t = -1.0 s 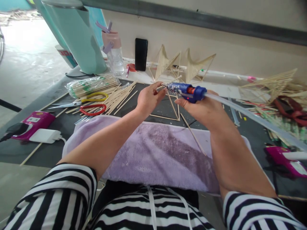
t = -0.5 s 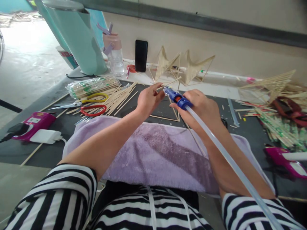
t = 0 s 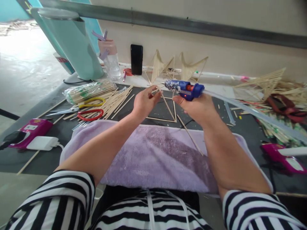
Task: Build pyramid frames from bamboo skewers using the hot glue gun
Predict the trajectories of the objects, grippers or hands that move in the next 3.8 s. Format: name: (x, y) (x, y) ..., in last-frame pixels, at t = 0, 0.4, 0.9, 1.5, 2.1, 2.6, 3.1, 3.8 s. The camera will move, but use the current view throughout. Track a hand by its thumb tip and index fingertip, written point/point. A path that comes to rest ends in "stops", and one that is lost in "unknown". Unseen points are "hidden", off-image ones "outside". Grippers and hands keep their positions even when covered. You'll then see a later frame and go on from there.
blue hot glue gun: (186, 89) (188, 87) (186, 87) (188, 86) (201, 78) (185, 87) (284, 52) (266, 58)
right hand: (171, 96)/(178, 96) (174, 94)/(178, 99) (174, 92)/(177, 97) (175, 93)/(177, 98) (188, 83)/(188, 89) (175, 90)/(176, 98) (284, 36)/(258, 64) (263, 46)/(254, 64)

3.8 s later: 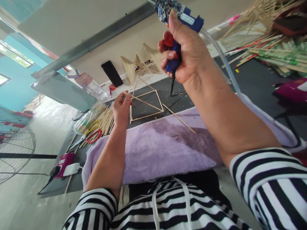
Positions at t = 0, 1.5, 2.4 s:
blue hot glue gun: (178, 22) (144, 81) (145, 77)
right hand: (170, 13)/(171, 35) (135, 92)/(145, 92) (135, 86)/(145, 89)

